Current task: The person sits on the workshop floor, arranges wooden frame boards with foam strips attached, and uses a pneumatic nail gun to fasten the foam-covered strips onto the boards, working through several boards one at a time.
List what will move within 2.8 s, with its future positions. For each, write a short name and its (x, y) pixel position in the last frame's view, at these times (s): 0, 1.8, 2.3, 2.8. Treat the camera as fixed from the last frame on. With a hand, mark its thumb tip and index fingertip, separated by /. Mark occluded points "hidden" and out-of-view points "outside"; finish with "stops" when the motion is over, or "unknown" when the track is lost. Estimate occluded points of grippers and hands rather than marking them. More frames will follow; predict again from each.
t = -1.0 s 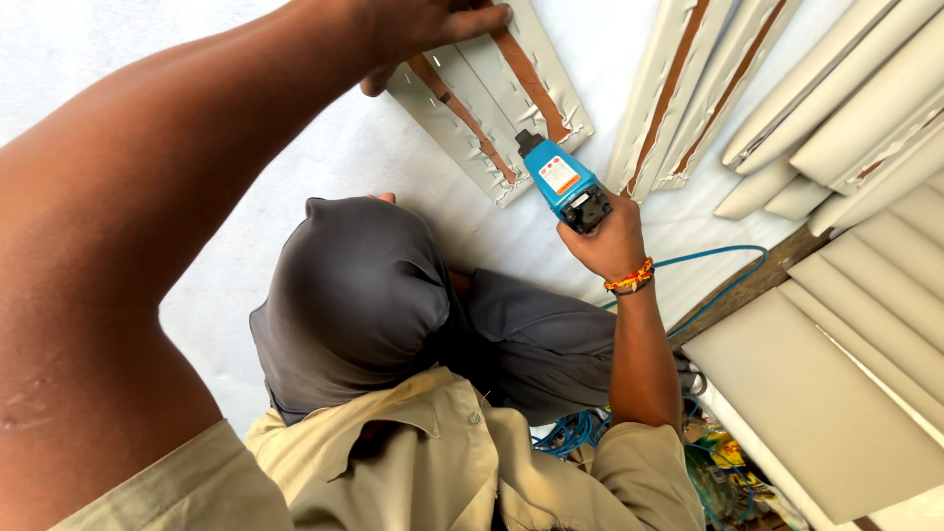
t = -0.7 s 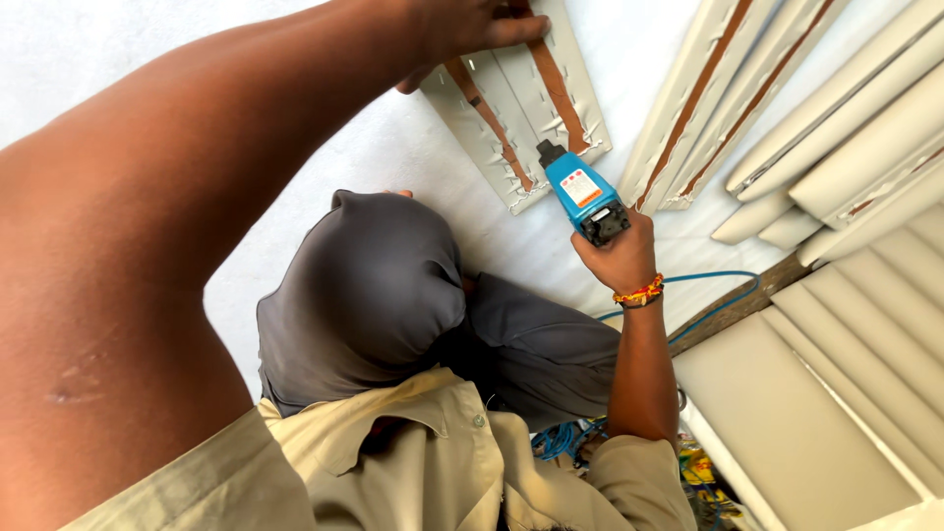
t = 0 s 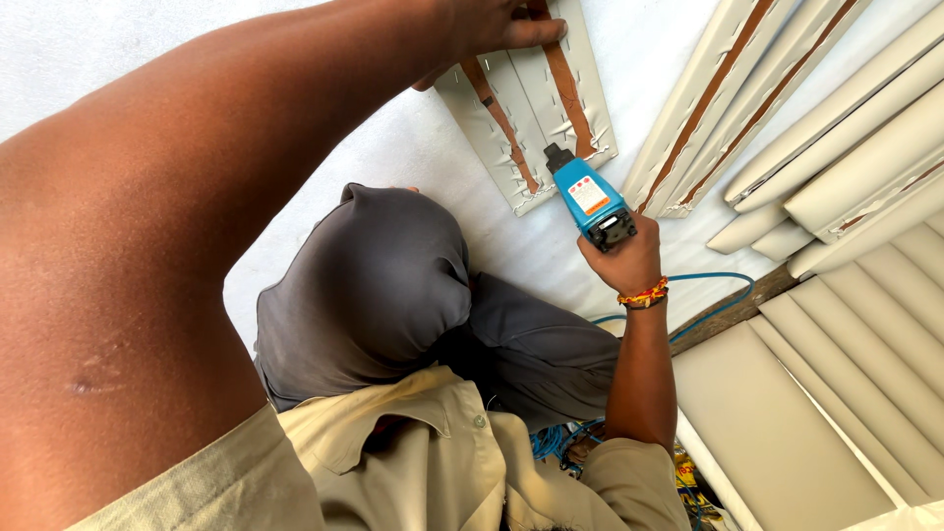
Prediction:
blue pneumatic nail gun: (590, 198) (582, 198) (569, 156) (583, 153)
wide cream padded board with two brown stripes: (527, 100) hidden hidden (507, 83)
right hand: (584, 233)/(598, 227) (570, 238)/(584, 231) (557, 199)/(569, 200) (561, 197)/(568, 188)

